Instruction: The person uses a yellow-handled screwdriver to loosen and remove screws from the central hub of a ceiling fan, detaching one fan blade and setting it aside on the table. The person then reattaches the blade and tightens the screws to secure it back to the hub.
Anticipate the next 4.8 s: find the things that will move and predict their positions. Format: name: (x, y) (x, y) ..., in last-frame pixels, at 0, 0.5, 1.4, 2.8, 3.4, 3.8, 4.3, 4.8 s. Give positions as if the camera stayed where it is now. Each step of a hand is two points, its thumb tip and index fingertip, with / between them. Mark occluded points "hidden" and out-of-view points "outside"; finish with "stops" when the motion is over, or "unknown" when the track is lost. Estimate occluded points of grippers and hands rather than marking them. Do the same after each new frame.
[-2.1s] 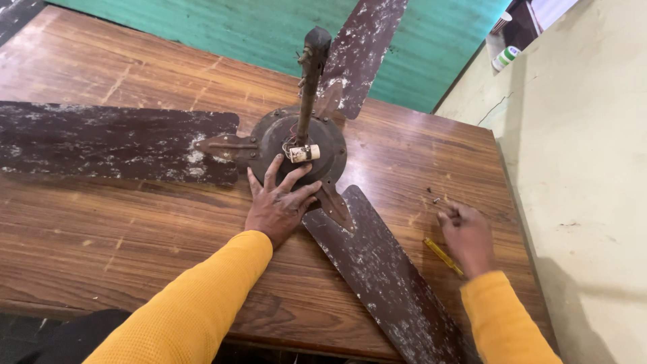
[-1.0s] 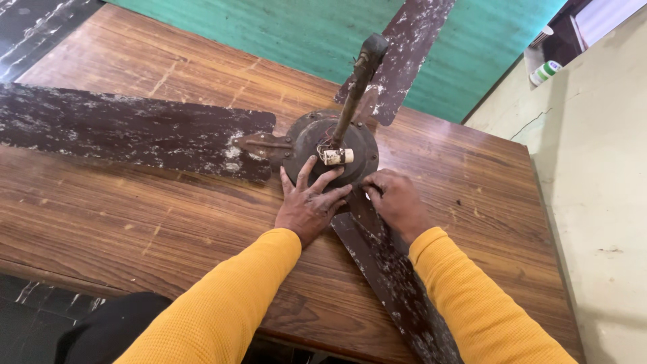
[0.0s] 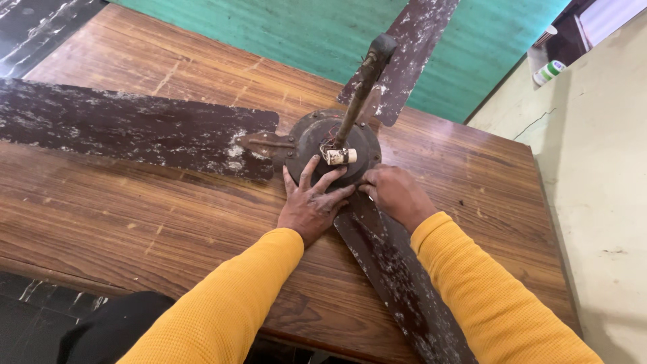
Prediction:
worn brown fan blade: (402, 286) (402, 286) (402, 286) (393, 274) (396, 272) (396, 273) (397, 292) (397, 292)
right hand: (361, 187)/(361, 182) (354, 180)/(372, 187) (365, 188)/(365, 181) (370, 291)/(395, 232) (374, 291)/(397, 231) (369, 290)/(394, 230) (427, 223)/(442, 208) (454, 198)/(454, 201)

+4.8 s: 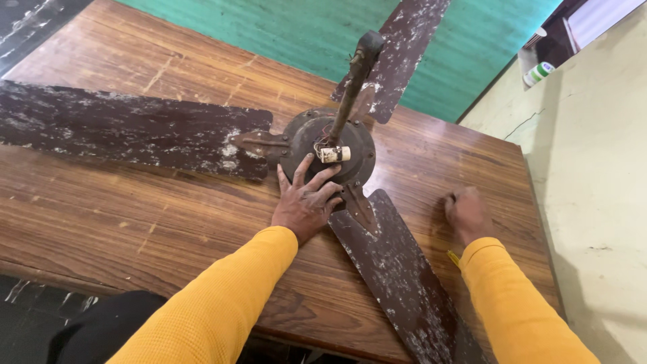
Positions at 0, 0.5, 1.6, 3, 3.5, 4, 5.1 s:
yellow-handled screwdriver: (455, 260) (455, 260) (455, 260) (386, 177) (363, 179) (358, 177) (354, 176)
small dark screw: (445, 200) (341, 190) (340, 191) hidden hidden hidden hidden
right hand: (446, 197)/(446, 199) (348, 193)/(346, 186) (343, 193)/(345, 186) (398, 178)/(397, 162) (380, 180)/(375, 168) (373, 176)/(370, 165) (360, 167)/(380, 169)

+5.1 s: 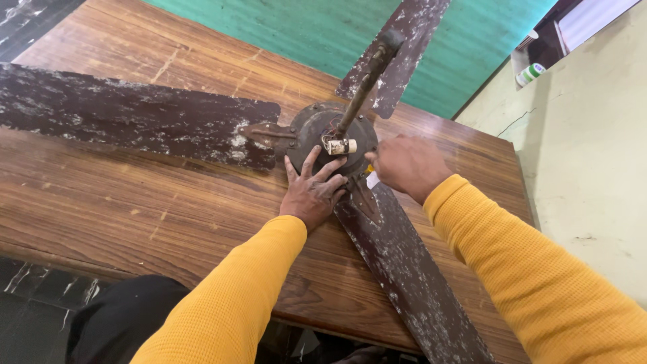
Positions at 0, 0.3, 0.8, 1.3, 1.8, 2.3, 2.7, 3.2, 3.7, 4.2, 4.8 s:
yellow-handled screwdriver: (370, 168) (369, 169) (370, 169) (369, 170) (369, 169) (370, 171) (367, 172) (372, 170) (372, 171) (354, 234) (331, 269)
right hand: (370, 160)/(388, 163) (364, 158)/(386, 167) (369, 167)/(383, 158) (366, 161)/(385, 165) (371, 166)/(383, 158) (367, 164)/(385, 167) (366, 169)/(381, 167) (376, 171)/(383, 163) (373, 169)/(385, 172) (360, 251)/(359, 241) (335, 283)/(342, 270)

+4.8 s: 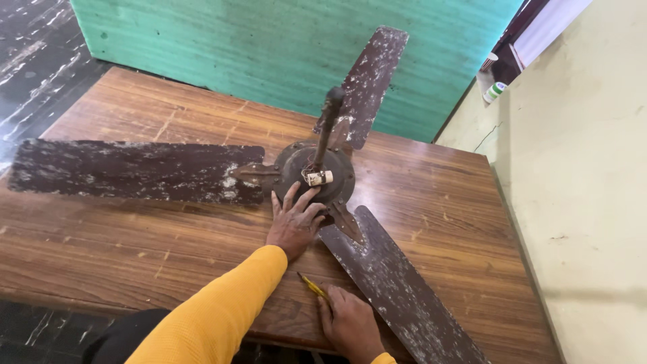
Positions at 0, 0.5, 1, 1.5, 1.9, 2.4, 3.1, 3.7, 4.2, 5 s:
worn brown fan blade: (404, 293) (404, 293) (404, 293) (404, 293) (404, 293) (404, 293) (404, 293) (404, 293) (383, 284) (373, 296)
yellow-handled screwdriver: (314, 287) (319, 291) (319, 295) (319, 297) (319, 299) (317, 285) (313, 293) (429, 251) (421, 288) (349, 201)
left hand: (322, 220)/(322, 209) (319, 227)/(321, 216) (325, 219)/(330, 229) (352, 239)/(354, 239) (329, 255)/(329, 252) (326, 255)/(331, 255) (328, 249)/(333, 248) (318, 232)/(325, 233) (328, 235)/(331, 233) (325, 233)/(309, 217)
right hand: (321, 301)/(327, 288) (325, 303)/(328, 292) (322, 306)/(329, 298) (317, 302)/(327, 296) (317, 302)/(323, 294) (315, 296)/(324, 291) (312, 301)/(318, 288) (440, 268)/(446, 263) (429, 304)/(437, 299) (357, 205)/(355, 196)

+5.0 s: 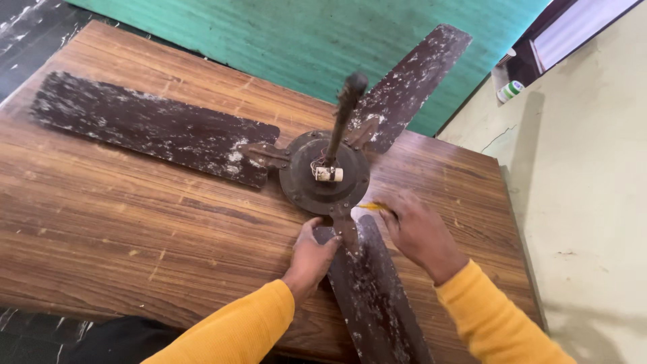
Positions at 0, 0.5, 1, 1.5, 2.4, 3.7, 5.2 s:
yellow-handled screwdriver: (372, 206) (362, 200) (360, 201) (358, 203) (355, 202) stops
left hand: (340, 238)/(321, 217) (340, 239)/(330, 226) (340, 239)/(329, 218) (340, 240)/(331, 217) (339, 240)/(343, 227) (344, 243)/(343, 228) (343, 243)/(326, 205)
right hand: (382, 213)/(378, 201) (365, 205)/(366, 195) (363, 206)/(365, 197) (362, 207)/(364, 197) (361, 204)/(364, 195) (356, 200)/(375, 201) (353, 196)/(370, 193)

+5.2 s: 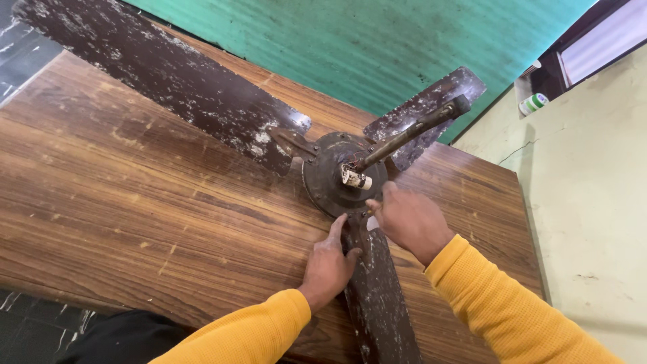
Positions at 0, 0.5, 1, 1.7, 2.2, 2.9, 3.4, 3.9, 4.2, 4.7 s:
left hand: (357, 252)/(342, 212) (358, 254)/(326, 205) (358, 254)/(329, 207) (357, 254)/(333, 207) (358, 251)/(345, 210) stops
right hand: (372, 205)/(389, 204) (376, 205)/(393, 205) (373, 208)/(383, 206) (376, 207)/(386, 206) (365, 211)/(370, 204) (365, 212)/(372, 207) stops

